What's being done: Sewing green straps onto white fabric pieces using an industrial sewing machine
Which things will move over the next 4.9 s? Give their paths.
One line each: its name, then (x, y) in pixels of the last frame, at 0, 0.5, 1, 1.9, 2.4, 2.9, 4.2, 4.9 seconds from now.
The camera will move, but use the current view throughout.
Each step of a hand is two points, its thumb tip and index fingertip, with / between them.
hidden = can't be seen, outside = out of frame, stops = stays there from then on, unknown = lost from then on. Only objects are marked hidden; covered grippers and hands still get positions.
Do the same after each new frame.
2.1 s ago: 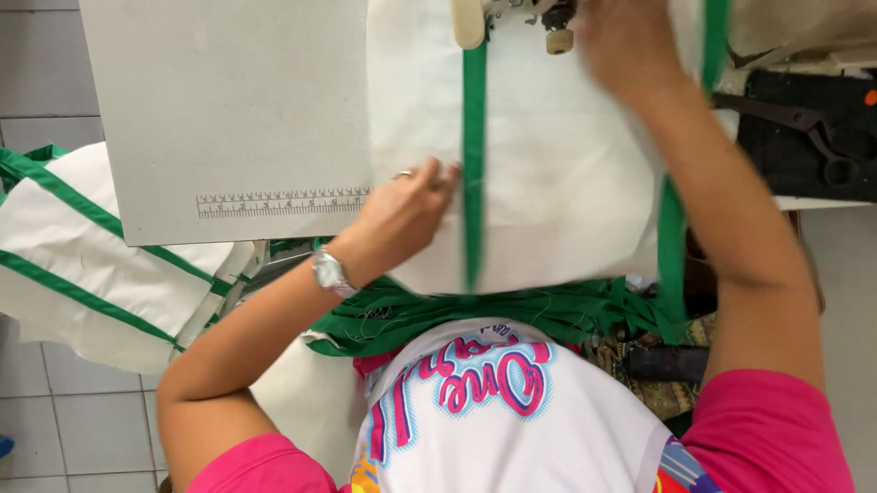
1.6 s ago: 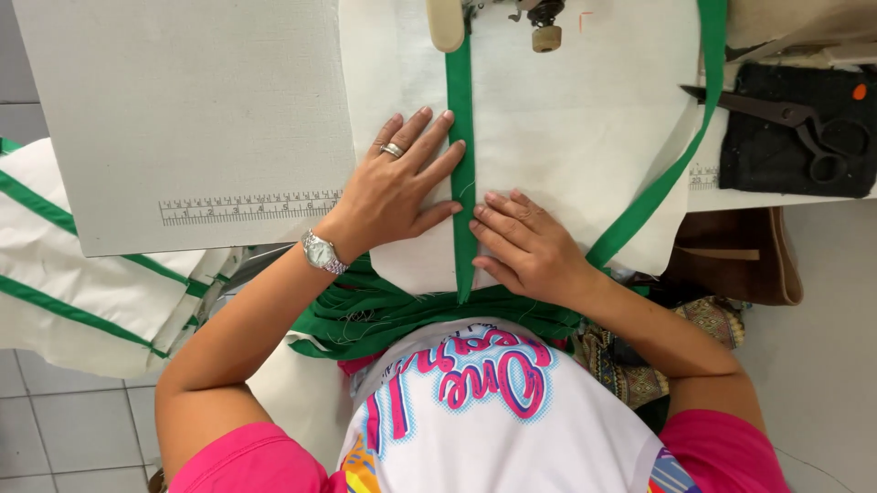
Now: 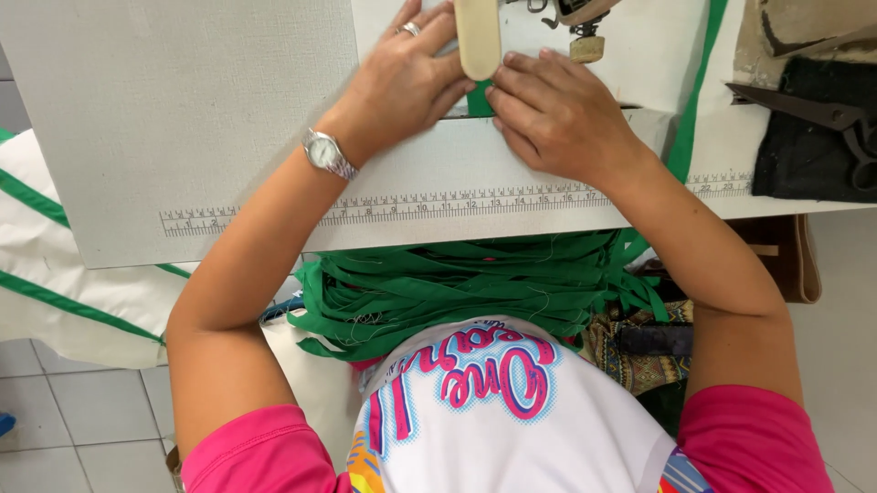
white fabric panel: (534, 34) hidden hidden (426, 165) (429, 191) (436, 194) (437, 170) (449, 167)
long green strap: (478, 99) hidden hidden (511, 263) (459, 308) (343, 374) (393, 319) (430, 319)
right hand: (495, 112)/(490, 91) (518, 126)/(512, 98) (608, 223)/(609, 196) (509, 232)/(502, 201) (496, 249)/(484, 219) (489, 284)/(477, 236) (403, 319)/(420, 323) (511, 204)/(505, 148)

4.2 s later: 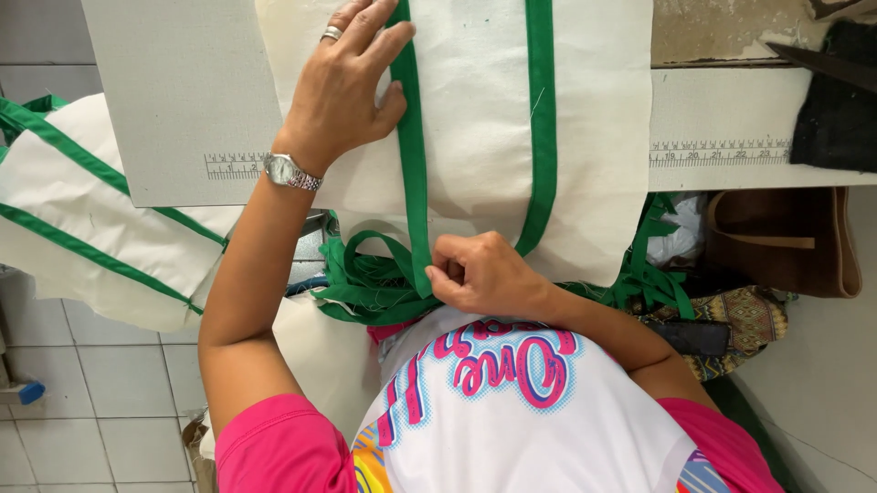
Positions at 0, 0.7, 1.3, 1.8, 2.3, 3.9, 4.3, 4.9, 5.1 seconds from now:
white fabric panel: (473, 123) (485, 120) (563, 132) (569, 130) (577, 130) (600, 123) (607, 159) (577, 211) (568, 210)
long green strap: (422, 267) (457, 272) (550, 280) (554, 283) (564, 272) (568, 269) (609, 240) outside outside
left hand: (390, 82)/(408, 30) (426, 91)/(417, 38) (510, 116)/(503, 61) (515, 122)/(507, 65) (529, 99)/(526, 38) (523, 86)/(506, 63) (558, 142)/(561, 123) (545, 174)/(537, 153) (539, 178)/(544, 148)
right hand: (431, 270)/(448, 274) (542, 162)/(540, 103) (545, 55)/(540, 5) (541, 36)/outside (554, 41)/(555, 10) unknown

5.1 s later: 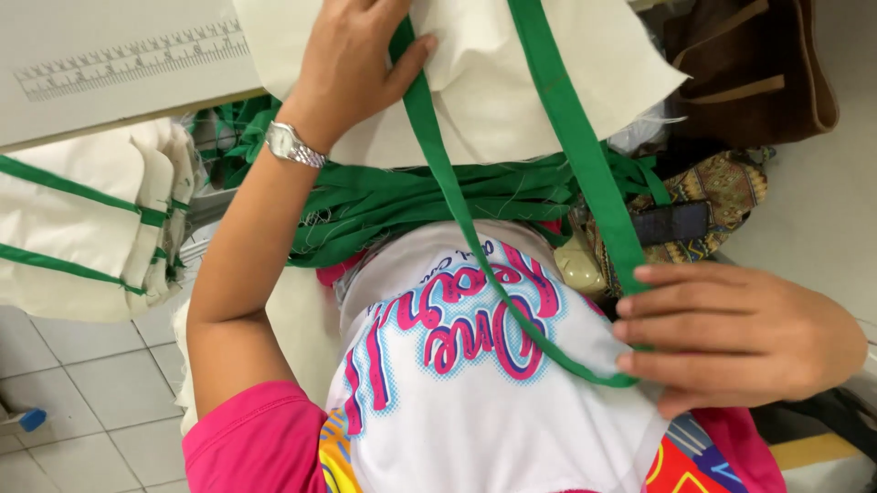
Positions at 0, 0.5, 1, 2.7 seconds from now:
white fabric panel: (473, 68) outside outside outside
long green strap: (623, 377) (610, 377) (603, 341) (539, 328)
left hand: (429, 34)/outside outside outside outside
right hand: (650, 417)/(621, 360) outside outside outside

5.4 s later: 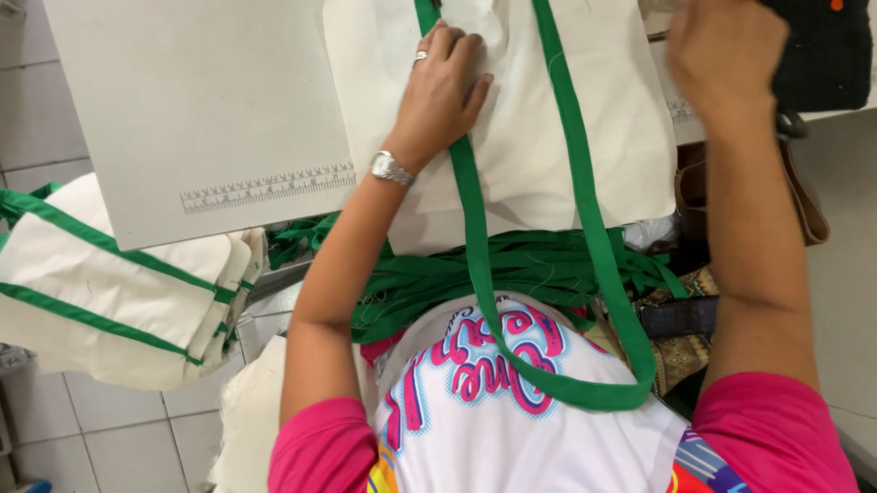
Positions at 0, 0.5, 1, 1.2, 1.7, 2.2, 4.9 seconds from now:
white fabric panel: (507, 110) (512, 126) (517, 165) (526, 165) (524, 154) (511, 113) (494, 77)
long green strap: (603, 397) (624, 395) (617, 403) (618, 406) (622, 397) (614, 370) (520, 293)
black tailor's scissors: (767, 96) (798, 49) stops
left hand: (486, 74)/(479, 46) (466, 133)/(468, 107) (465, 218)/(487, 176) (472, 200)/(474, 184) (460, 200)/(478, 181) (463, 160)/(461, 118) (439, 161)/(458, 142)

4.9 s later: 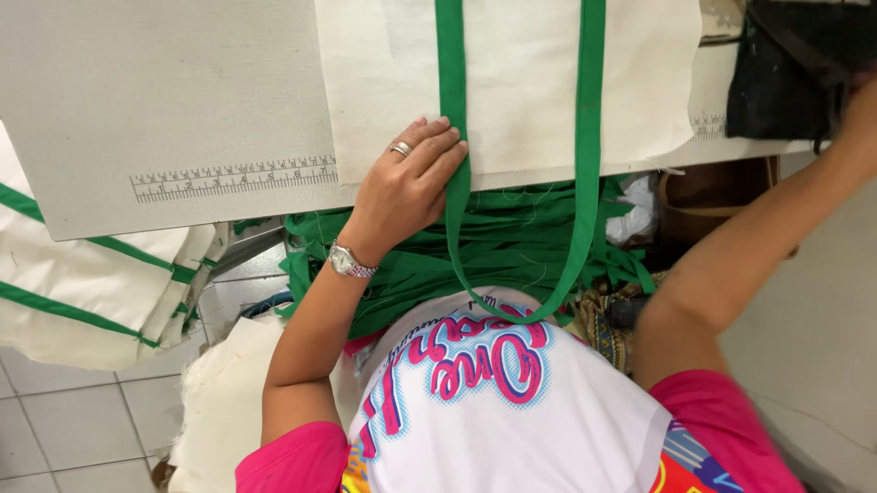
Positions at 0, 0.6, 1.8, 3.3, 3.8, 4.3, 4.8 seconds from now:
white fabric panel: (514, 75) (512, 60) (512, 22) outside (316, 3) outside (305, 24)
long green strap: (521, 318) (516, 315) (533, 271) (497, 121) outside outside (246, 46)
left hand: (442, 165)/(465, 145) (440, 164)/(464, 143) (464, 98)/(449, 44) outside (430, 14)/outside outside (407, 28)/outside
right hand: (866, 66)/(829, 65) (445, 107)/(447, 113) (485, 126)/(471, 113) (531, 169)/(522, 167) (511, 126)/(508, 126) (531, 119)/(518, 116) (560, 105)/(547, 100)

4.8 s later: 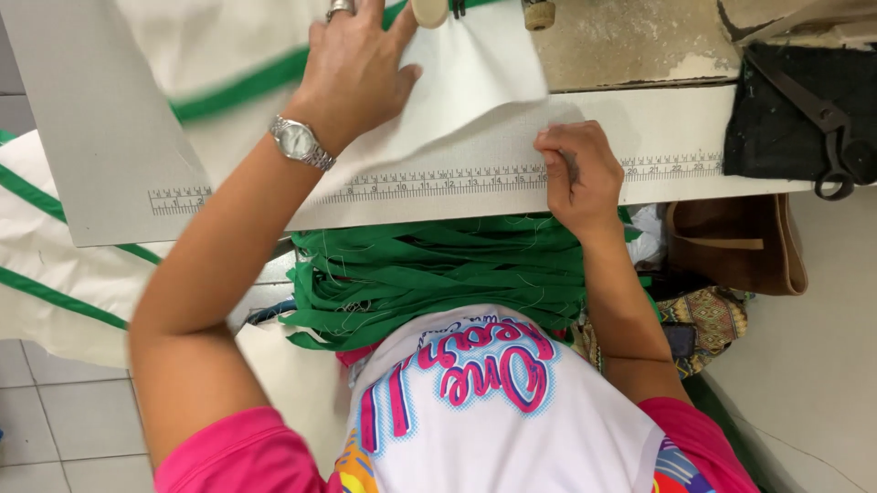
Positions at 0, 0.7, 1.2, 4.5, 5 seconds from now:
white fabric panel: (322, 62) (385, 124) (388, 88) hidden hidden
long green strap: (267, 79) (458, 137) (458, 108) hidden hidden
white fabric panel: (295, 383) (295, 383) (295, 383) (257, 454) outside
left hand: (417, 68)/(410, 8) (462, 166)/(458, 99) (456, 85)/(451, 28) (270, 336)/(251, 347) (328, 466)/(336, 461)
right hand: (555, 148)/(543, 143) (584, 141)/(579, 133) (587, 140)/(580, 134) unknown

